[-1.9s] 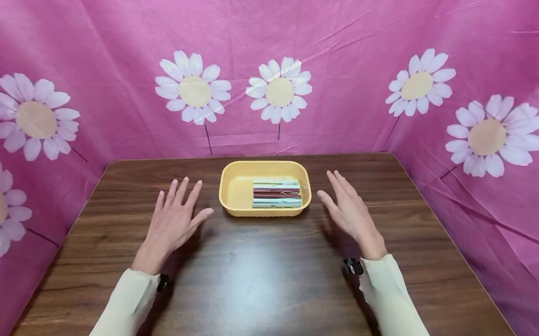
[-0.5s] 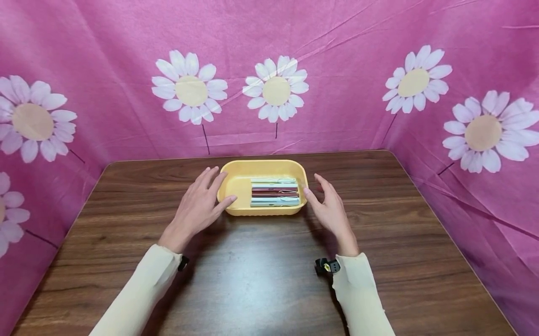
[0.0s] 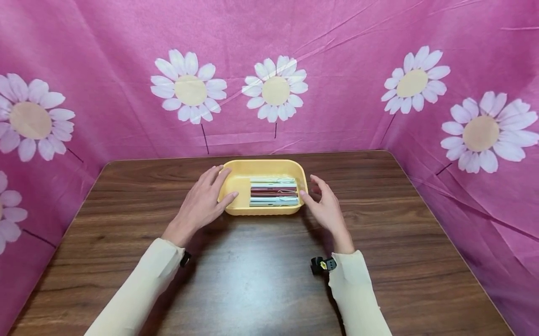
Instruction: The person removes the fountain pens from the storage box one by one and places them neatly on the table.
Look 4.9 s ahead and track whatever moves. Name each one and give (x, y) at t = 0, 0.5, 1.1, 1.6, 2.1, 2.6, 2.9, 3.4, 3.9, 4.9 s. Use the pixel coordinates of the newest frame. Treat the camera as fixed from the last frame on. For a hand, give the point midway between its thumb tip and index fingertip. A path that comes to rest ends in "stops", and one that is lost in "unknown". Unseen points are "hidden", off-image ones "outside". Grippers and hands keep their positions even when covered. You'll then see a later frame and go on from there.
left hand: (237, 181) (245, 178) (250, 176) (253, 175) (256, 173) (258, 174) (261, 174) (266, 173) (268, 179) (266, 182)

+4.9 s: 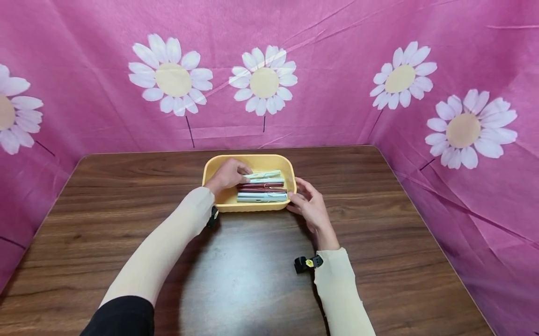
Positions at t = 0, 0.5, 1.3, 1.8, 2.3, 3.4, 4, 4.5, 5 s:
pale green fountain pen: (259, 175) (258, 169) (255, 164) (247, 161) (234, 161) (213, 162) (195, 165) (181, 166) (172, 170)
left hand: (255, 178) (255, 173) (248, 168) (240, 165) (227, 164) (208, 164) (189, 166) (175, 169) (165, 173)

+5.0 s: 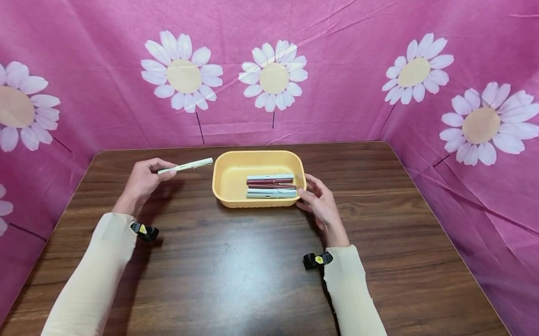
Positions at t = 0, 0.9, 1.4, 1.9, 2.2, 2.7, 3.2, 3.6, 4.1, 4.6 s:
pale green fountain pen: (185, 166) (176, 178) stops
left hand: (177, 170) (169, 181) (169, 179) (166, 178) (164, 175) (170, 164) (187, 159) (206, 156) (231, 157) (244, 160)

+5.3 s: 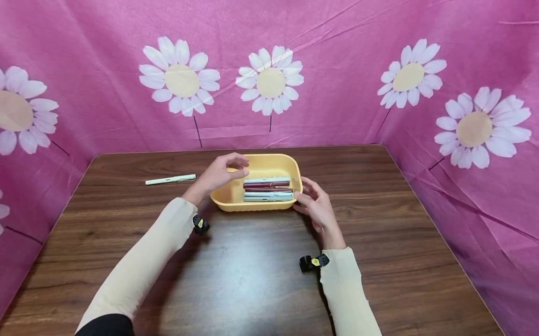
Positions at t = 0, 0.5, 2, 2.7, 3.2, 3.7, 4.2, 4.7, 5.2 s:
light blue fountain pen: (266, 180) (266, 180) (265, 179) (265, 173) (261, 168) (250, 166) (239, 164) (229, 164) (211, 165)
left hand: (253, 168) (258, 171) (262, 182) (261, 175) (255, 171) (243, 169) (231, 167) (221, 167) (204, 168)

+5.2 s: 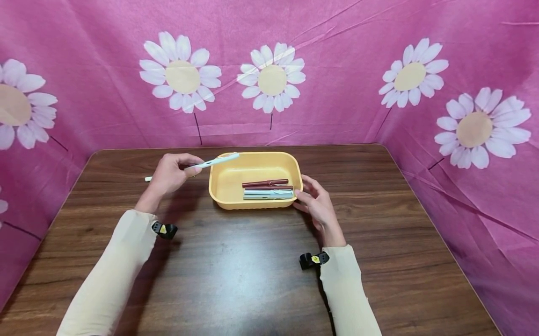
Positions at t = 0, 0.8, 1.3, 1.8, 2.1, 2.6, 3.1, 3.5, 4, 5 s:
light blue fountain pen: (212, 162) (193, 167) (180, 175) (172, 177) stops
left hand: (205, 166) (184, 171) (171, 178) (164, 181) (164, 184) (163, 183) (163, 182) (161, 180) (171, 170) (228, 170)

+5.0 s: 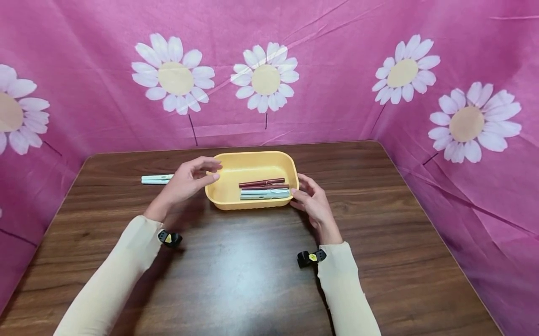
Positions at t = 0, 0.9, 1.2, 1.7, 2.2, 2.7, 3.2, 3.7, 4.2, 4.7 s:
dark red fountain pen: (262, 182) (262, 182) (262, 182) (262, 182) (262, 182) (262, 182) (262, 180) (259, 178) (260, 175) (252, 169)
left hand: (223, 170) (240, 170) (246, 172) (253, 174) (258, 175) (259, 180) (258, 185) (257, 181) (254, 176) (245, 168)

